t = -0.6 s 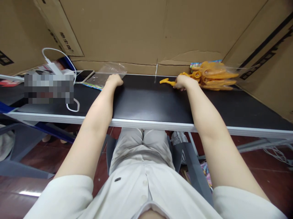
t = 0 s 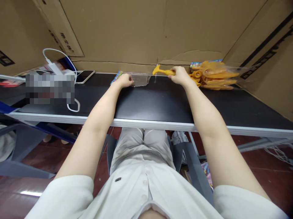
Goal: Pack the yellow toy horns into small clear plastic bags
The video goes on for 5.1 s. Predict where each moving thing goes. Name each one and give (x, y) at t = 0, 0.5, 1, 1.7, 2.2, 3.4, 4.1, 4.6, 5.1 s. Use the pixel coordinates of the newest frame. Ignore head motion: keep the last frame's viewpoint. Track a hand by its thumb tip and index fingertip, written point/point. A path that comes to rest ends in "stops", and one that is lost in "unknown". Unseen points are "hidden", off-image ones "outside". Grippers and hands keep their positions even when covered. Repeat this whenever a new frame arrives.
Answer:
clear plastic bag with colorful header: (134, 79) (133, 80) (126, 79) (133, 80) (138, 82) (149, 83) (146, 81) (143, 80) (143, 80)
yellow toy horn: (164, 72) (158, 79) (157, 84) (156, 82) (147, 85) (140, 84) (139, 84) (135, 83) (135, 83)
yellow toy horn: hidden hidden hidden (188, 77) (188, 77) (188, 77) (188, 77) (185, 77) (167, 79)
left hand: (132, 82)/(132, 83) (132, 87)/(132, 82) (143, 80)/(140, 79) (152, 86)/(153, 84) (123, 74)/(121, 75) (127, 66)/(130, 70) (132, 76)/(134, 77) (128, 82)/(130, 79) (128, 82)/(129, 79)
right hand: (166, 77)/(168, 72) (159, 84)/(160, 80) (158, 90)/(161, 87) (154, 86)/(154, 83) (151, 89)/(152, 86) (146, 90)/(147, 87) (155, 82)/(156, 81) (187, 83)/(188, 78) (166, 83)/(167, 80)

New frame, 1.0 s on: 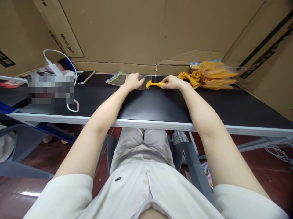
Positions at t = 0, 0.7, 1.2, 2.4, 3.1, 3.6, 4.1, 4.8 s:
clear plastic bag with colorful header: (126, 80) (133, 80) (138, 82) (149, 84) (146, 82) (143, 80) (142, 80) (149, 83)
yellow toy horn: (157, 85) (155, 82) (147, 85) (139, 85) (138, 84) (134, 83) (134, 83) (141, 86)
yellow toy horn: hidden (187, 77) (187, 77) (187, 77) (187, 77) (185, 77) (166, 79) (155, 86)
left hand: (142, 80)/(139, 79) (151, 86)/(153, 84) (123, 75)/(120, 75) (126, 67)/(129, 70) (132, 77)/(134, 77) (128, 82)/(130, 80) (128, 82)/(129, 79) (136, 83)/(137, 82)
right hand: (158, 90)/(161, 87) (154, 86)/(153, 84) (151, 89)/(152, 86) (145, 90)/(146, 87) (155, 82)/(156, 81) (187, 83)/(188, 79) (166, 84)/(167, 80) (157, 74)/(160, 77)

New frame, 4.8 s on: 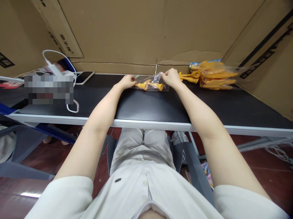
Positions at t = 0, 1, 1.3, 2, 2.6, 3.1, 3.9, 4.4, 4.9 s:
clear plastic bag with colorful header: (149, 83) (149, 84) (149, 83) (146, 82) (143, 82) (143, 83) (146, 86) stops
yellow toy horn: (141, 86) (142, 86) (142, 86) (137, 85) (133, 86) (134, 87) (139, 89) stops
yellow toy horn: (155, 86) (146, 81) (145, 79) (141, 78) (137, 78) (137, 79) (143, 81) stops
yellow toy horn: hidden hidden hidden hidden (189, 72) (167, 76) (159, 82) (156, 81) (146, 82)
left hand: (135, 83)/(136, 82) (134, 85)/(139, 84) (135, 84)/(140, 84) (132, 83)/(131, 80) (134, 83)/(129, 73) (129, 80)/(127, 78) (138, 85)/(142, 81) (140, 83)/(142, 84) (135, 76)/(137, 77)
right hand: (157, 74)/(160, 77) (150, 84)/(152, 82) (147, 85)/(149, 80) (188, 75)/(189, 72) (191, 69)/(191, 67) (160, 81)/(160, 71) (158, 85)/(161, 83) (161, 82)/(162, 81) (155, 85)/(154, 81)

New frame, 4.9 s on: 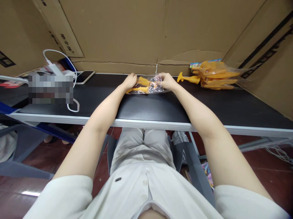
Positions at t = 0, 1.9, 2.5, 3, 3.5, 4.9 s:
yellow toy horn: (189, 78) (187, 78) (161, 83) (156, 84) (155, 86) (150, 87)
left hand: (135, 75)/(138, 77) (136, 80)/(137, 78) (138, 80)/(139, 77) (141, 73)/(142, 78) (142, 70)/(145, 77) (141, 67)/(143, 72)
right hand: (155, 85)/(154, 81) (178, 78)/(185, 75) (161, 86)/(162, 83) (155, 86)/(158, 85) (154, 90)/(156, 86) (154, 84)/(155, 81)

